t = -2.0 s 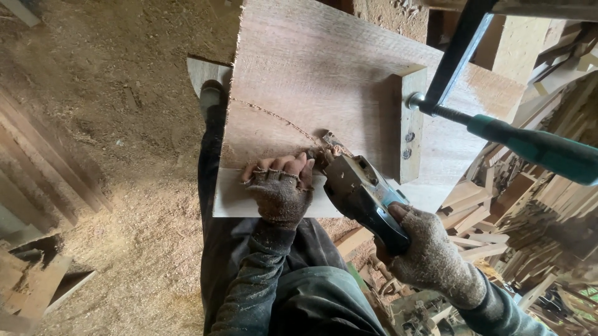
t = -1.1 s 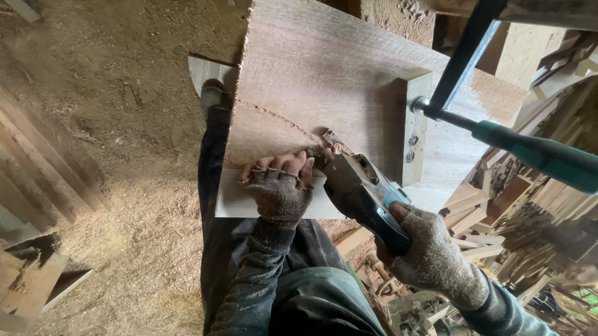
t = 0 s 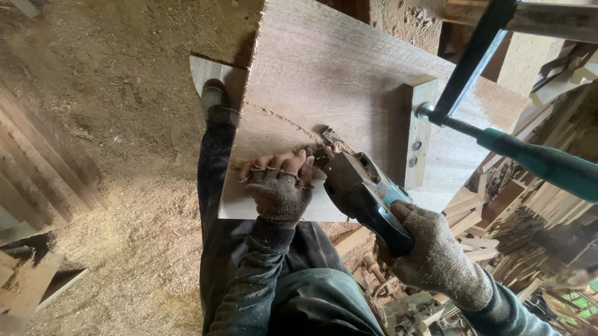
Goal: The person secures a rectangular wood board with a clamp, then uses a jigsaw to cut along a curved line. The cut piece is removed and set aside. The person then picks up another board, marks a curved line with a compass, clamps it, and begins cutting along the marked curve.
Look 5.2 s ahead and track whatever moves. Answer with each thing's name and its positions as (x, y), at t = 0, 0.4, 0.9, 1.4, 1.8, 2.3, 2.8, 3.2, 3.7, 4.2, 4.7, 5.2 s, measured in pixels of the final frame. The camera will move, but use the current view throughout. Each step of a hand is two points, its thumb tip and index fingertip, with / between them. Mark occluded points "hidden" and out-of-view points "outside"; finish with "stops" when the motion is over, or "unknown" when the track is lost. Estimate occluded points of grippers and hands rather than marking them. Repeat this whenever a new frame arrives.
teal and silver jigsaw: (361, 193) (360, 192) (363, 193) (370, 198) (367, 193) (363, 186) (361, 185) (360, 184) (358, 181) (355, 178) (353, 175) (351, 174)
left hand: (308, 155)/(303, 161) (307, 154)/(302, 160) (308, 153)/(302, 162) (319, 166)/(313, 178) (312, 162)/(308, 170) (305, 156)/(278, 145) (306, 156)/(229, 140) (302, 154)/(229, 137) (299, 152)/(231, 136) (293, 151)/(229, 136) (289, 149)/(231, 136) (284, 146)/(230, 136)
right hand: (382, 241)/(381, 234) (381, 240)/(380, 236) (371, 241)/(382, 215) (392, 241)/(392, 225) (389, 236)/(388, 223) (380, 235)/(385, 215) (380, 233)/(383, 214) (380, 233)/(382, 215) (381, 230)/(381, 213) (378, 226)/(379, 210) stops

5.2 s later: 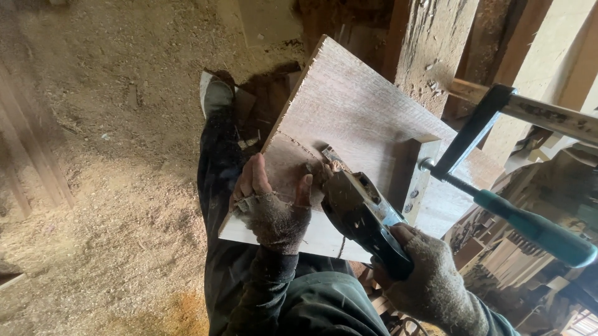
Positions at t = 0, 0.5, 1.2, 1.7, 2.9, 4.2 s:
left hand: (307, 175)/(257, 157) (286, 175)/(250, 153) (288, 175)/(254, 156) (288, 173)/(255, 156) (291, 174)/(256, 178) (291, 177)/(254, 177)
right hand: (379, 262)/(381, 245) (379, 263)/(378, 242) (379, 259)/(379, 245) (376, 258)/(377, 242) (377, 254)/(380, 240) (381, 249)/(383, 237)

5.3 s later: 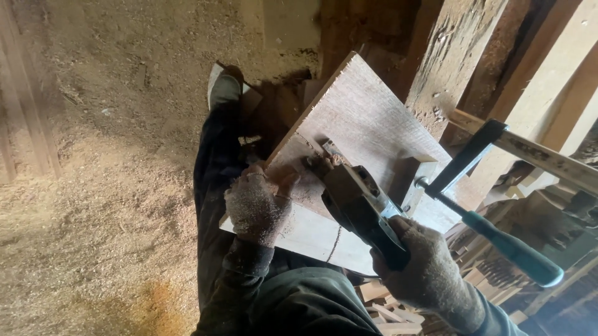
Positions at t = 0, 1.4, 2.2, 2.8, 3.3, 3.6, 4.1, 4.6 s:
teal and silver jigsaw: (359, 203) (353, 193) (356, 196) (350, 187) (348, 186) (347, 184) (342, 180) (339, 177)
left hand: (298, 176)/(264, 171) (299, 176)/(266, 169) (300, 176)/(266, 169) (302, 176)/(269, 181) (301, 176)/(271, 183) (301, 176)/(268, 172) (299, 174)/(268, 168) (298, 177)/(272, 172)
right hand: (378, 251)/(380, 239) (373, 243)/(376, 231) (378, 243)/(378, 233) (369, 235)/(371, 222) (367, 233)/(368, 220) (364, 232)/(366, 211) (358, 227)/(363, 213) (357, 224)/(359, 209)

